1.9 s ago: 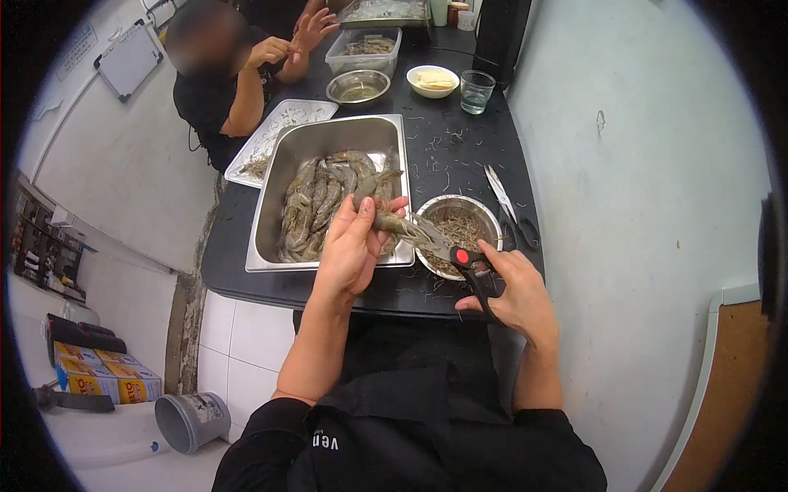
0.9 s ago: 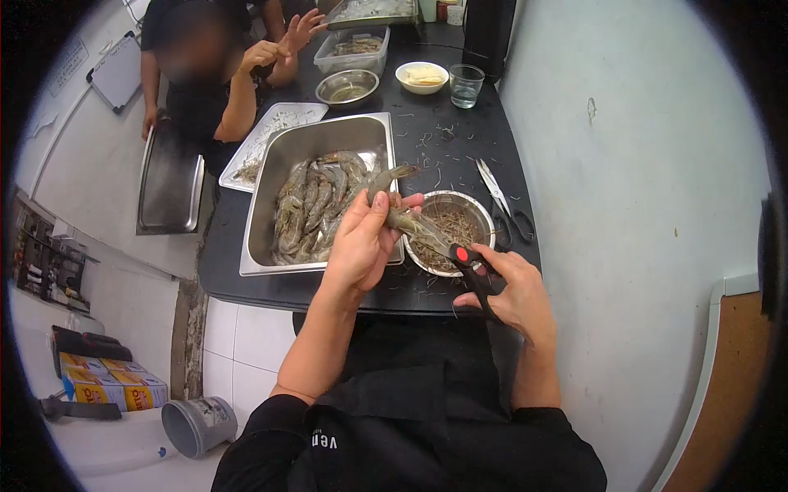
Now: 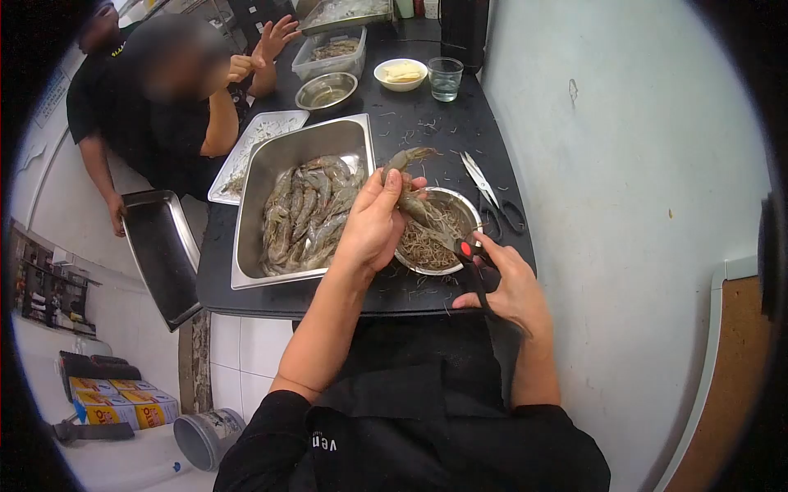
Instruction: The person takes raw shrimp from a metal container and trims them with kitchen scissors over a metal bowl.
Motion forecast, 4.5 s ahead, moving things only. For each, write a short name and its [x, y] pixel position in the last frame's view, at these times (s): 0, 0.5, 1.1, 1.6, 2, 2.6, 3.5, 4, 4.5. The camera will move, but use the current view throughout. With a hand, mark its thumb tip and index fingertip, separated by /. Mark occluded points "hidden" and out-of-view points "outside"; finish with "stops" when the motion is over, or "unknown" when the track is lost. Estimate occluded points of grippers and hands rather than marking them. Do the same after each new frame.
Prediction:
black kitchen scissors with red pivot: [467, 251] [461, 245] [455, 245] stops
raw grey shrimp: [406, 198] [401, 204] [395, 204] [397, 205] [398, 209] [389, 206] [398, 222] [402, 219] [408, 222]
left hand: [391, 169]/[409, 173] [380, 180]/[397, 187] [376, 177]/[397, 179] [380, 184]/[406, 182] [375, 190]/[405, 178] [383, 191]/[401, 187] [371, 188]/[391, 189] [376, 190]/[397, 185] [382, 192]/[402, 186]
right hand: [457, 302]/[477, 240] [450, 294]/[470, 237] [447, 291]/[466, 247] [446, 293]/[469, 233] [441, 290]/[460, 241] [446, 284]/[462, 243] [444, 286]/[460, 241] [444, 280]/[463, 246] [443, 289]/[462, 245]

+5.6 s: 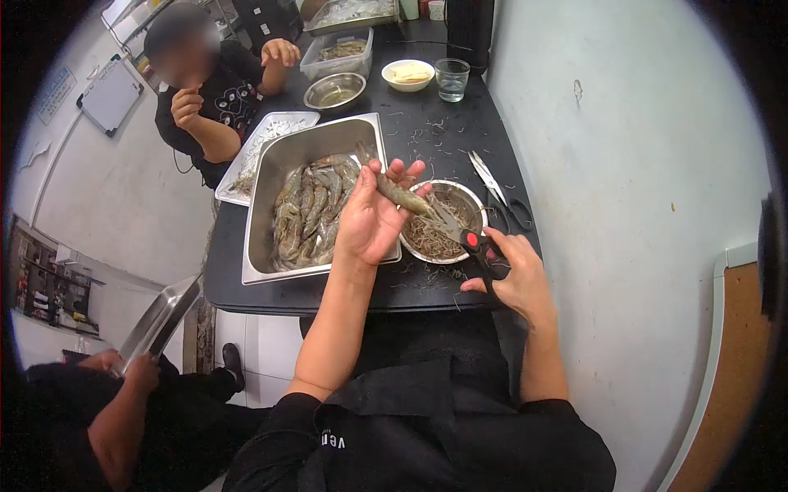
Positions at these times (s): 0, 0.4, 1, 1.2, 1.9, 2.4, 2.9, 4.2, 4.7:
left hand: [362, 170]/[379, 168] [354, 170]/[372, 170] [357, 175]/[373, 175] [365, 177]/[382, 174] [361, 152]/[380, 148] [373, 162]/[392, 162] [354, 159]/[373, 156] [374, 157]/[397, 163] [331, 150]/[361, 163]
right hand: [465, 288]/[487, 232] [467, 284]/[490, 233] [464, 280]/[487, 227] [466, 275]/[488, 226] [469, 274]/[491, 224] [465, 267]/[491, 219] [483, 260]/[502, 221] [475, 259]/[485, 229] [467, 283]/[488, 229]

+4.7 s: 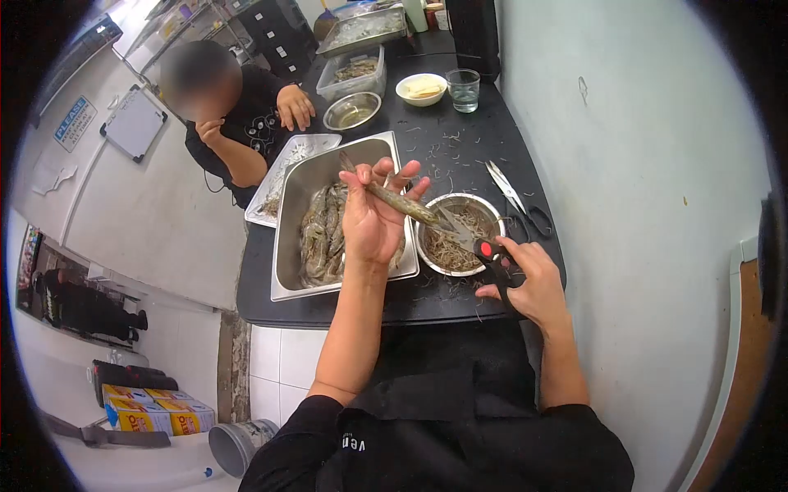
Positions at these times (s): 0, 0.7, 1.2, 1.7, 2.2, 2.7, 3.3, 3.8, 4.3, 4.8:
black kitchen scissors with red pivot: [486, 250] [481, 246] [482, 249] [489, 236] [503, 224] [510, 226] [501, 227] [495, 236] [489, 239] [498, 237]
raw grey shrimp: [396, 200] [411, 210] [407, 222] [390, 236] [252, 262] [270, 149] [155, 198] stops
left hand: [341, 175]/[369, 185] [349, 180]/[374, 190] [359, 182]/[384, 193] [394, 176]/[414, 196] [416, 171]/[431, 189] [248, 138]/[264, 136] [344, 220]/[354, 198] [335, 208]/[351, 191] [357, 198]/[356, 190] [354, 199]/[346, 197]
right hand: [482, 294]/[500, 240] [485, 278]/[503, 231] [488, 274]/[500, 239] [494, 269]/[509, 229] [501, 259]/[519, 221] [505, 264]/[527, 225] [496, 263]/[515, 223] [494, 272]/[509, 230] [488, 277]/[502, 234] [494, 276]/[511, 232]

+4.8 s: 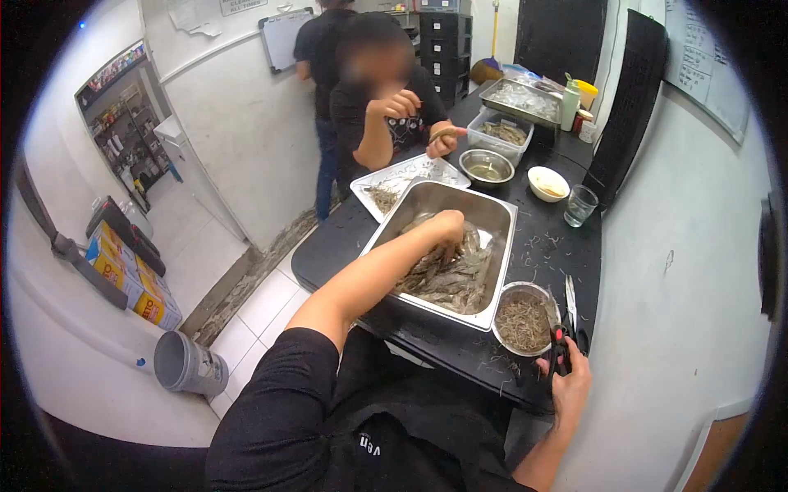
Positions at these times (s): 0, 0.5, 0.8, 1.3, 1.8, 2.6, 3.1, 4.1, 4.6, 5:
black kitchen scissors with red pivot: [558, 337] [551, 338] [550, 338] [553, 336] [595, 345] [578, 343] [517, 330] [517, 318] stops
raw grey shrimp: [457, 239] [473, 237] [490, 248] [460, 246] [449, 237] [457, 237] [464, 243] [467, 250] [469, 254] [472, 256]
left hand: [457, 240]/[451, 234] [466, 221]/[471, 222] [473, 223]/[480, 233] [456, 237]/[461, 242] [454, 242]/[450, 239] [464, 248]/[456, 234] [473, 256]/[468, 235] [475, 261]/[468, 243] [480, 270]/[476, 249] [485, 274]/[488, 260]
right hand: [538, 365]/[568, 339] [533, 365]/[563, 338] [532, 366]/[560, 339] [532, 360]/[562, 333] [572, 343]/[597, 339] [548, 349]/[585, 331] [499, 366]/[530, 332] [498, 349]/[529, 320] stops

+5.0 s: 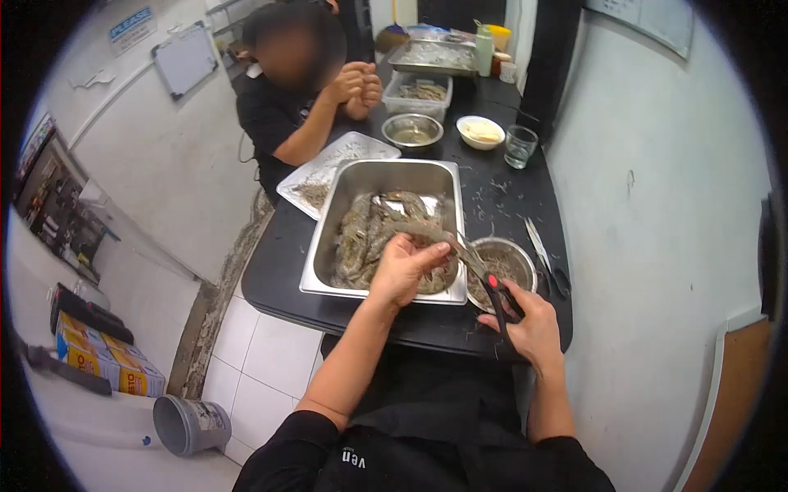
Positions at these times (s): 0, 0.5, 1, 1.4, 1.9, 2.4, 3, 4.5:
raw grey shrimp: [425, 231] [434, 233] [428, 234] [428, 234] [427, 230] [433, 234] [431, 232] [439, 241]

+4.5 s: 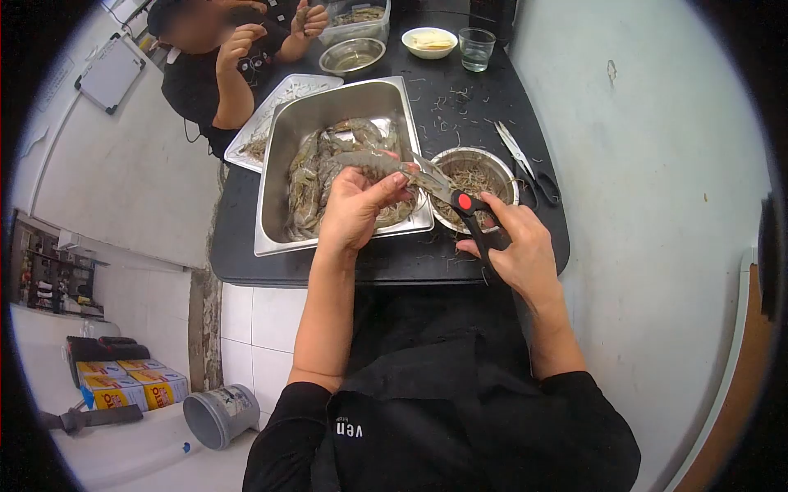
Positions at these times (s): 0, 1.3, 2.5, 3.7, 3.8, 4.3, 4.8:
black kitchen scissors with red pivot: [464, 204] [501, 211] [514, 169] [505, 178] [508, 187] [520, 196] [504, 204]
raw grey shrimp: [382, 164] [435, 148] [443, 150] [434, 141] [427, 134] [425, 111] [403, 134]
left hand: [399, 176]/[394, 155] [456, 164]/[451, 153] [470, 174]/[466, 154] [431, 152]/[436, 142] [422, 133]/[425, 124] [412, 101]/[416, 98] [387, 125]/[388, 118]
right hand: [464, 247]/[487, 197] [492, 255]/[507, 219] [488, 213]/[511, 170] [491, 226]/[493, 199] [496, 238]/[501, 204] [501, 259]/[517, 190] [490, 261]/[506, 200]

